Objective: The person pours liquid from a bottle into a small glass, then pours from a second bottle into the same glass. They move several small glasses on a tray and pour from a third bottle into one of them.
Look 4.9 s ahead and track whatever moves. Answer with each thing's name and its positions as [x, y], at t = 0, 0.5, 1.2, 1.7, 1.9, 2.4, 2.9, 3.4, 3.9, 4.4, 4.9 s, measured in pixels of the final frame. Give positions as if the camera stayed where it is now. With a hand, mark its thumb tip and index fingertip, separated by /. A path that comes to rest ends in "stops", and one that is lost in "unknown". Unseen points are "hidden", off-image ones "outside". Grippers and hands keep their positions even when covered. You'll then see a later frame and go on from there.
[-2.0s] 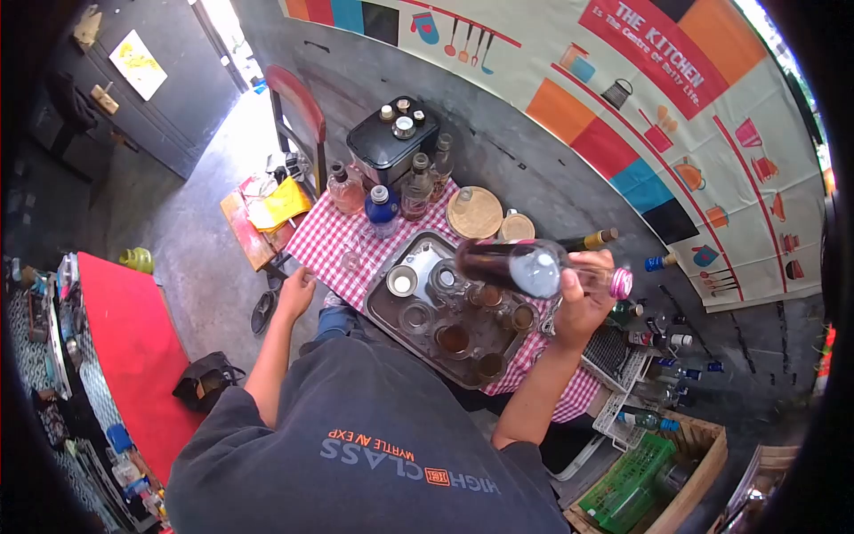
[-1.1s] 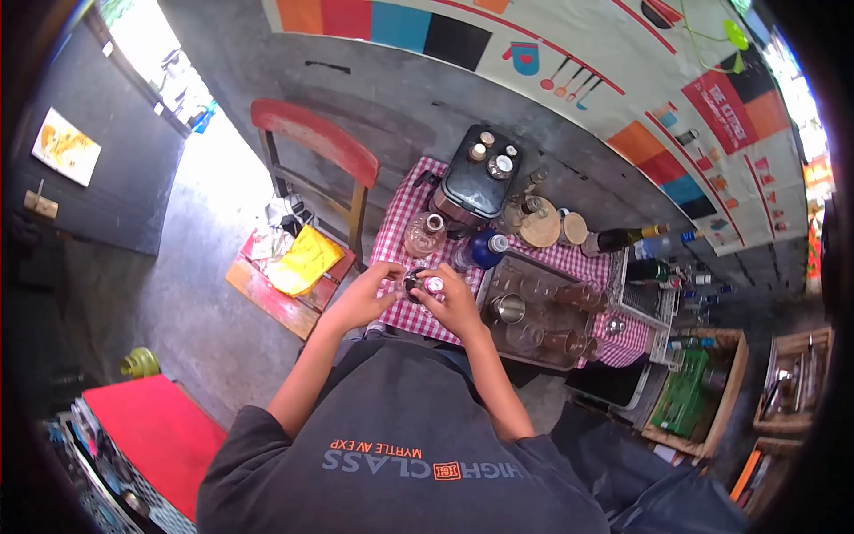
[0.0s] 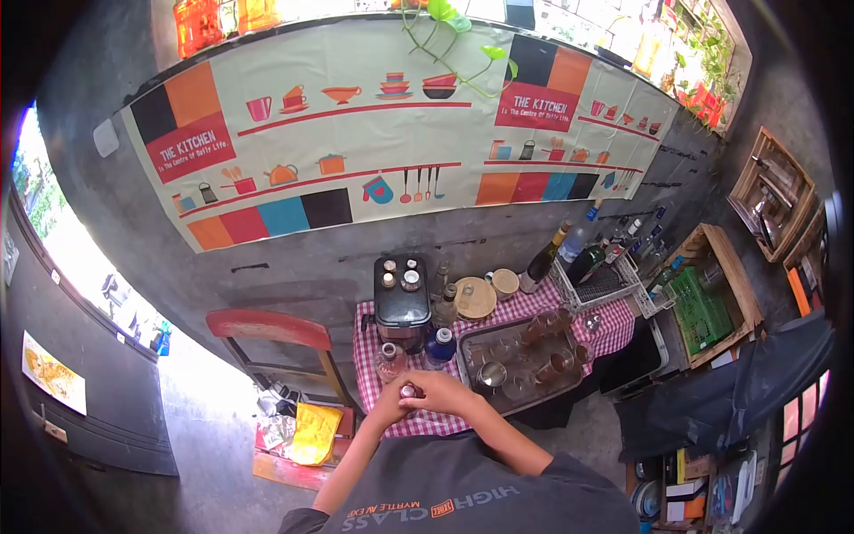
pink bottle cap: [407, 391] hidden hidden [409, 357] [414, 322] [397, 306] [391, 295] stops
right hand: [402, 403]/[402, 382] [405, 403]/[402, 391] [411, 403]/[399, 387] [416, 369]/[406, 354] [414, 332]/[410, 314] [399, 311]/[397, 298] [410, 316]/[411, 304] [405, 316]/[399, 300] [451, 403]/[448, 376] [456, 415]/[456, 385] [442, 415]/[443, 398]

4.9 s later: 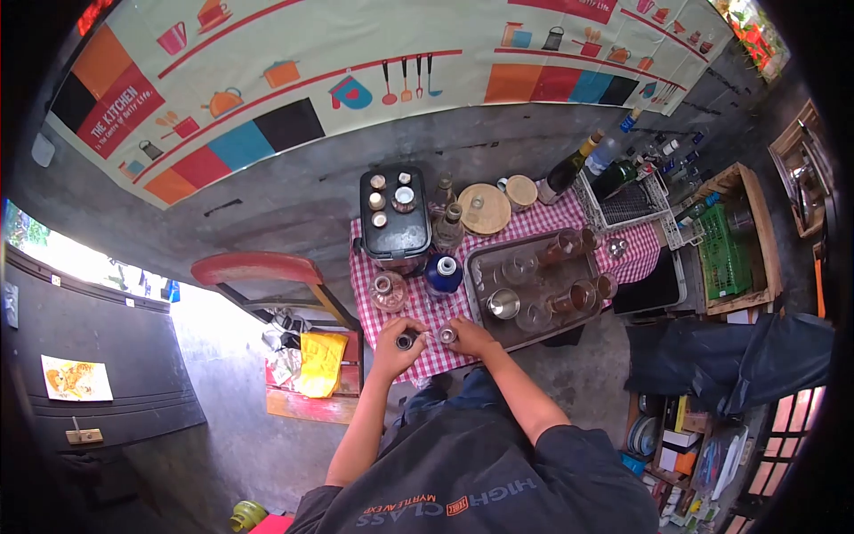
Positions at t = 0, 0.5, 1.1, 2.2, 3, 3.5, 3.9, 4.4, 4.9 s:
glass bottle of dark liquid: [404, 342] [411, 339] [460, 346] [503, 354] [495, 340] [497, 342] [492, 344] [489, 347] [485, 349]
small clear shot glass: [447, 335] [448, 336] [529, 300] [590, 315] [591, 310] [592, 309] [591, 310] [585, 314] [584, 318]
left hand: [423, 338]/[420, 332] [414, 334]/[417, 326] [458, 328]/[465, 322] [567, 332]/[563, 321] [568, 330]/[548, 324] [568, 330]/[548, 327] [568, 334]/[543, 327] [568, 337]/[544, 330] [561, 338]/[540, 334]
right hand: [448, 348]/[449, 327] [450, 349]/[448, 327] [527, 325]/[518, 298] [590, 335]/[589, 305] [591, 329]/[589, 297] [591, 327]/[591, 291] [590, 329]/[591, 292] [583, 335]/[583, 297] [583, 338]/[581, 303]

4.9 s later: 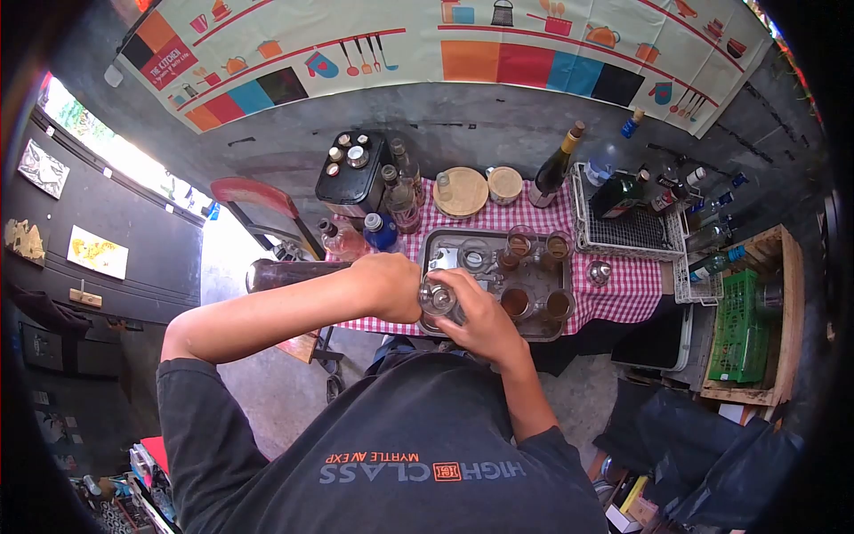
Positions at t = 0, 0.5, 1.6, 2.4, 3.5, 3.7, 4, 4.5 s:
glass bottle of dark liquid: [316, 275] [316, 276] [321, 277] [326, 278] [384, 298] [380, 287] [362, 287] [352, 275]
small clear shot glass: [439, 296] [438, 300] hidden [447, 302] [462, 289] [463, 282] [450, 280] [439, 286]
left hand: [406, 306]/[393, 295] [405, 309]/[392, 297] [417, 317]/[400, 297] [419, 310]/[403, 298] [427, 298]/[425, 294] [413, 284]/[409, 282] [386, 285]/[384, 284] [370, 275]/[368, 259]

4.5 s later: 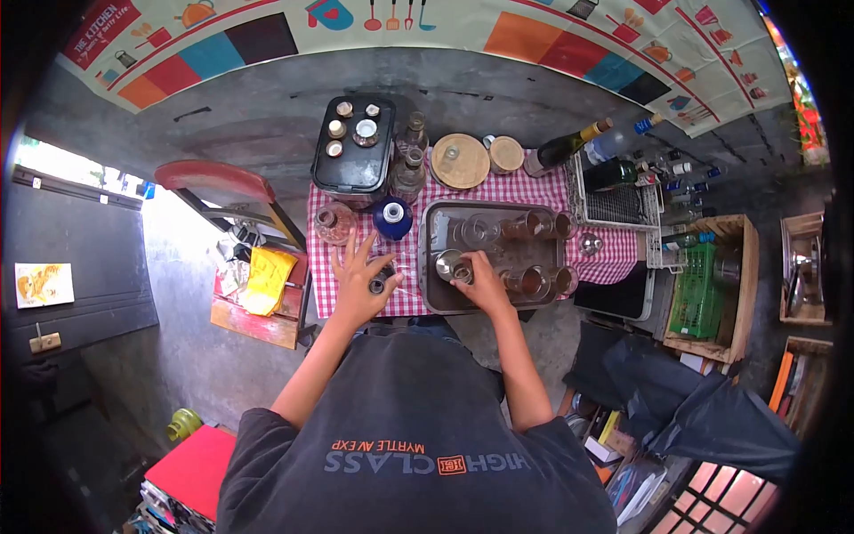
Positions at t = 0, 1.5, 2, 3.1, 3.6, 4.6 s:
left hand: [402, 279]/[393, 258] [396, 268]/[388, 234] [397, 269]/[387, 237] unknown
right hand: [454, 282]/[464, 257] [447, 277]/[458, 253] [448, 277]/[459, 252] [452, 277]/[458, 239] [453, 278]/[457, 240] [466, 280]/[471, 253]

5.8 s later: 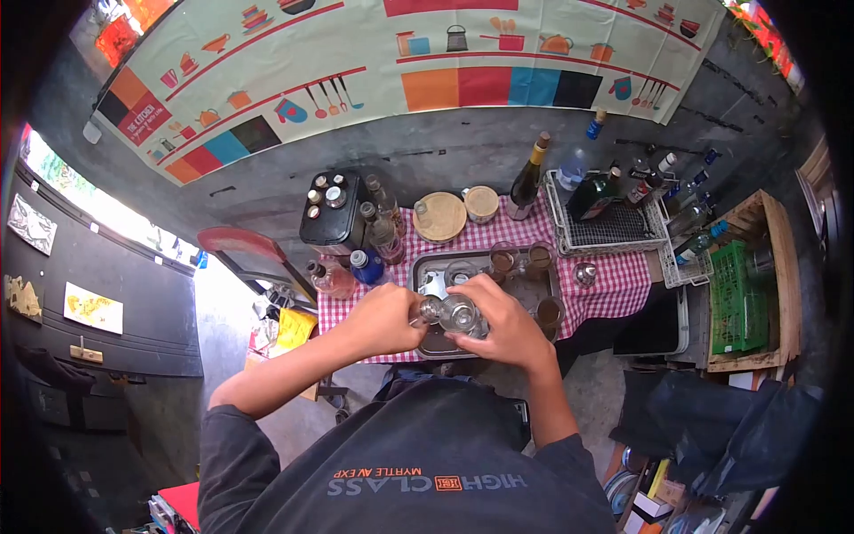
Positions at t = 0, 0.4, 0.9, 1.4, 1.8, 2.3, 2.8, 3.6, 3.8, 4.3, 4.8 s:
glass bottle of dark liquid: [380, 316] [344, 311] [336, 309] [332, 313] [330, 315] [329, 313] [328, 311] [328, 316] [330, 317] [353, 327] [375, 333]
left hand: [422, 321]/[413, 319] [419, 322]/[412, 315] [413, 329]/[402, 318] [412, 336]/[401, 324] [408, 337]/[399, 325] [407, 336]/[401, 322] [407, 336]/[401, 321] [405, 339]/[397, 326] [404, 338]/[397, 326] [407, 328]/[405, 323] [390, 325]/[390, 310]

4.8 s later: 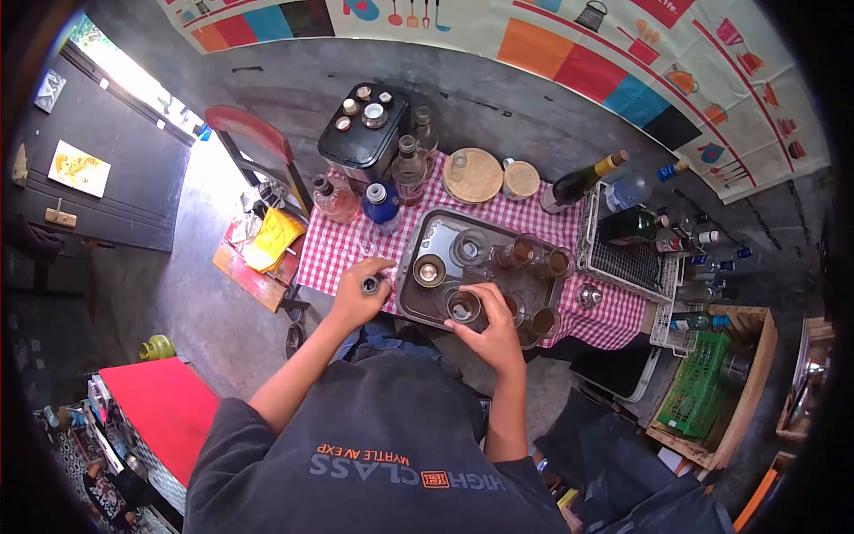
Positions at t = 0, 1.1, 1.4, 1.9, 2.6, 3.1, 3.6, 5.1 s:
glass bottle of dark liquid: [370, 286] [346, 257] stops
small clear shot glass: [463, 307] [433, 277] [428, 274] [429, 267] stops
left hand: [388, 283]/[393, 265] [366, 257]/[366, 236] [354, 250]/[354, 233] [352, 251]/[353, 243] stops
right hand: [449, 323]/[464, 289] [421, 288]/[435, 266] [418, 282]/[434, 263] [421, 277]/[438, 260] stops

